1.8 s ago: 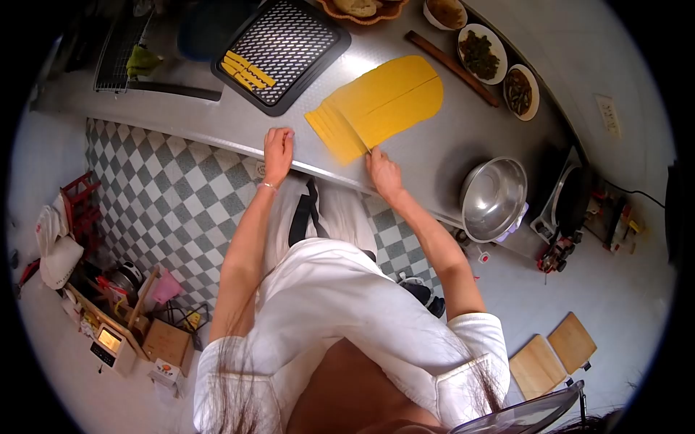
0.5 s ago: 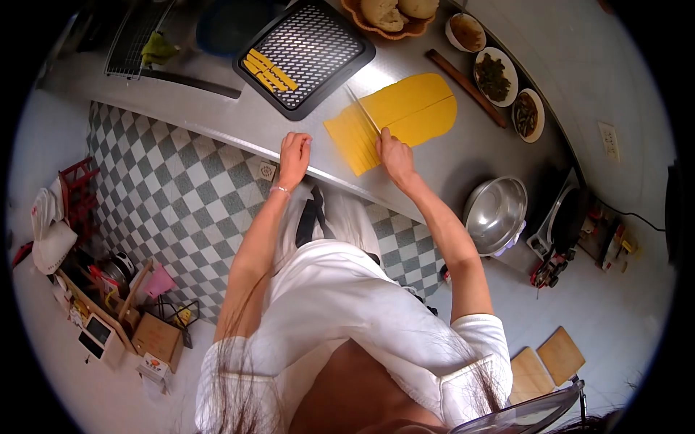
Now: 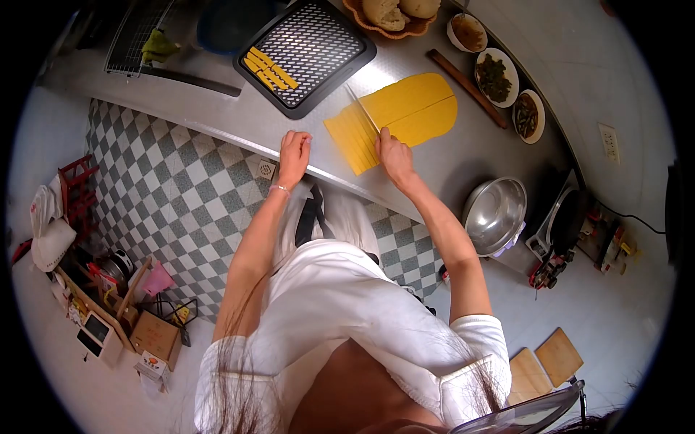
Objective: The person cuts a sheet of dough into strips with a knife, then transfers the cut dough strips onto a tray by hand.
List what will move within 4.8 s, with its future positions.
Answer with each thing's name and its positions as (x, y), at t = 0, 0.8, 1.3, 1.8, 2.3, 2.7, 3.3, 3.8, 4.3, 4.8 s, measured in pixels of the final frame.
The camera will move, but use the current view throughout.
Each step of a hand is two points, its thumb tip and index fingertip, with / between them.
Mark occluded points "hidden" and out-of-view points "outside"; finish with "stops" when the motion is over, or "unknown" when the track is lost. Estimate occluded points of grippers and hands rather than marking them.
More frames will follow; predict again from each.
kitchen knife: (370, 119) (369, 119) (369, 122) (372, 124) (374, 130) (376, 135) (381, 142) (383, 149) (410, 171) (379, 117)
right hand: (376, 138)/(384, 139) (381, 138)/(384, 137) (380, 144)/(383, 143) (381, 143)/(387, 143) (384, 151)/(388, 151) (384, 153)/(391, 155) (387, 161)/(395, 162) (389, 164)/(396, 164) (411, 187)/(417, 187) (384, 136)/(393, 137)

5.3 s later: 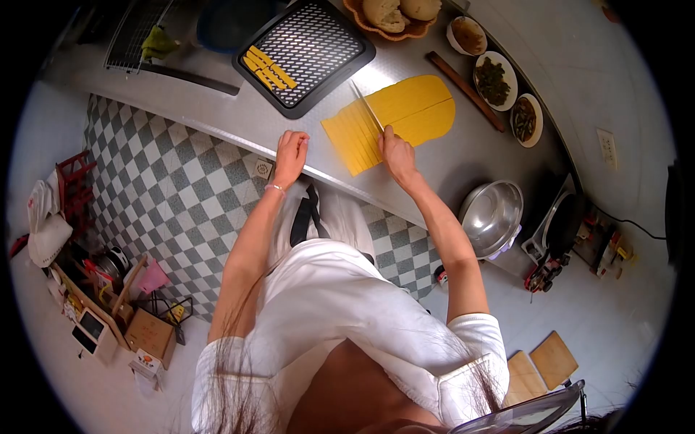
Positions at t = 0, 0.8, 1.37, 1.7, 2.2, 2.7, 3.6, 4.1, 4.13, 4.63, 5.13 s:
kitchen knife: (375, 117) (373, 116) (372, 116) (371, 116) (372, 118) (374, 123) (384, 139) (385, 145) (385, 146) (409, 179) (387, 117)
right hand: (379, 136)/(387, 137) (379, 135)/(387, 136) (380, 135)/(387, 137) (380, 134)/(386, 134) (382, 138)/(387, 136) (382, 142)/(388, 142) (389, 157)/(395, 156) (390, 163)/(396, 162) (390, 163)/(397, 163) (411, 194)/(417, 195) (392, 137)/(400, 138)

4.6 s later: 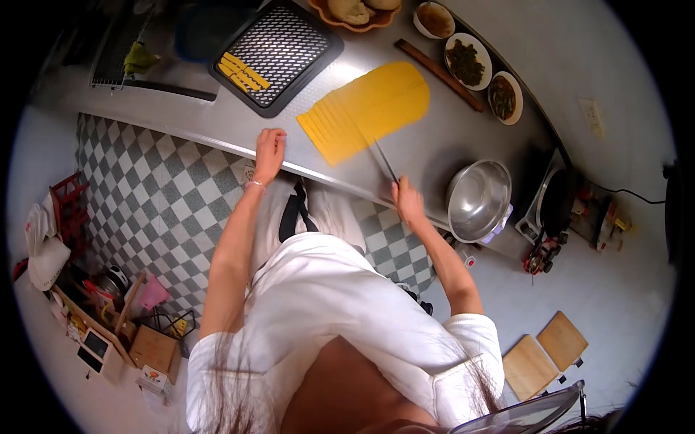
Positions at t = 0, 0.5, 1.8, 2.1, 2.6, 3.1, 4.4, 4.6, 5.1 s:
kitchen knife: (389, 166) (359, 107) (352, 105) (352, 105) (351, 105) (352, 105) (355, 112) (355, 113) (360, 120)
right hand: (392, 181)/(399, 181) (366, 125)/(374, 126) (361, 121)/(369, 123) (360, 121)/(369, 123) (359, 120)/(368, 123) (360, 121)/(368, 123) (364, 129)/(371, 129) (364, 131)/(370, 130) (368, 137)/(376, 139)

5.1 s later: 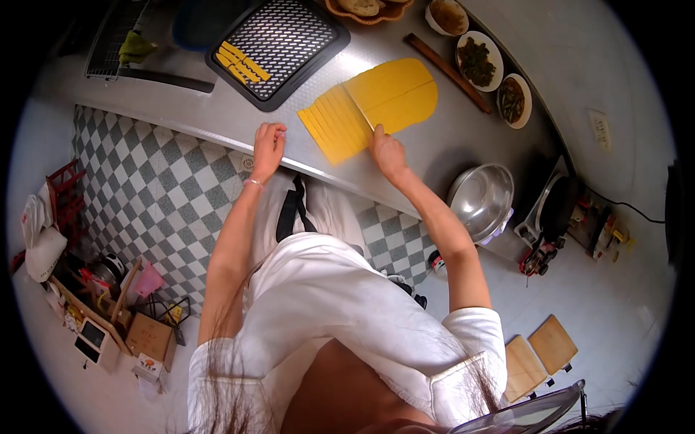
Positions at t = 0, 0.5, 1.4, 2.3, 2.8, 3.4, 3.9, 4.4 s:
kitchen knife: (364, 116) (369, 123) (369, 129) (363, 99) (362, 98) (361, 97) (362, 99) (364, 106)
right hand: (372, 135)/(379, 137) (376, 142)/(383, 143) (376, 149)/(383, 147) (370, 116)/(378, 118) (369, 116)/(378, 118) (369, 116)/(377, 117) (372, 118)/(377, 119) (372, 124)/(379, 125)

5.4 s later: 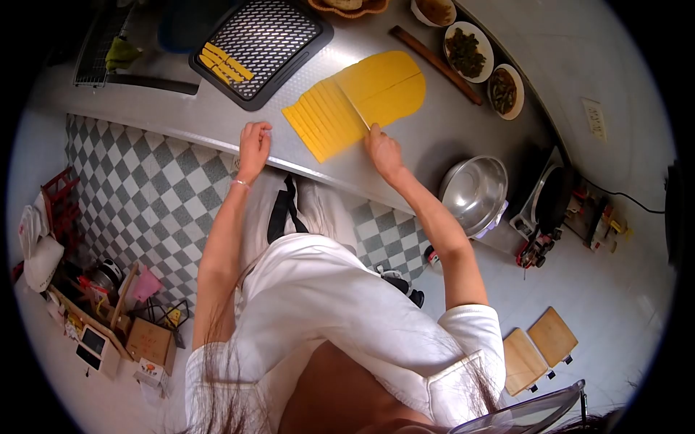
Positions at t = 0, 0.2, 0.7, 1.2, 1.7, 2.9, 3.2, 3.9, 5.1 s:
kitchen knife: (361, 116) (360, 117) (366, 128) (373, 115) (354, 92) (352, 91) (355, 96) (361, 104) (369, 121)
right hand: (367, 135)/(375, 136) (366, 135)/(374, 137) (371, 147)/(378, 147) (379, 135)/(386, 135) (362, 110)/(369, 111) (361, 109)/(368, 111) (364, 114)/(372, 116) (369, 122)/(376, 123) (374, 137)/(382, 138)

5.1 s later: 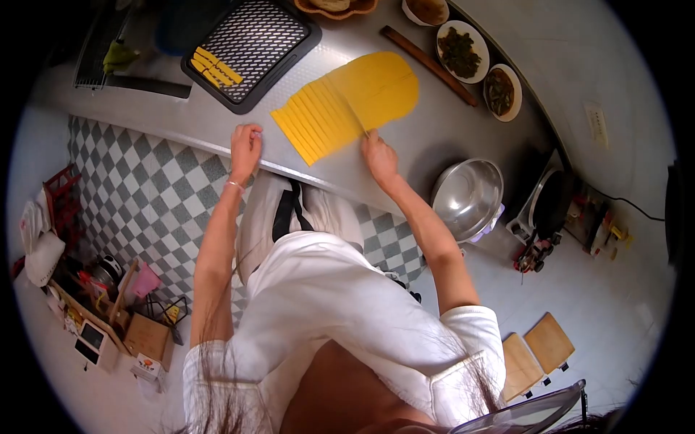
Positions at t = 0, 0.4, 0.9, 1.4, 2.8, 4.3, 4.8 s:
kitchen knife: (358, 123) (383, 142) (349, 88) (344, 86) (344, 86) (361, 112) (362, 117)
right hand: (363, 139)/(372, 140) (384, 160)/(392, 159) (356, 106)/(365, 107) (351, 104)/(361, 105) (352, 105)/(360, 106) (366, 129)/(376, 130) (366, 133)/(375, 134)

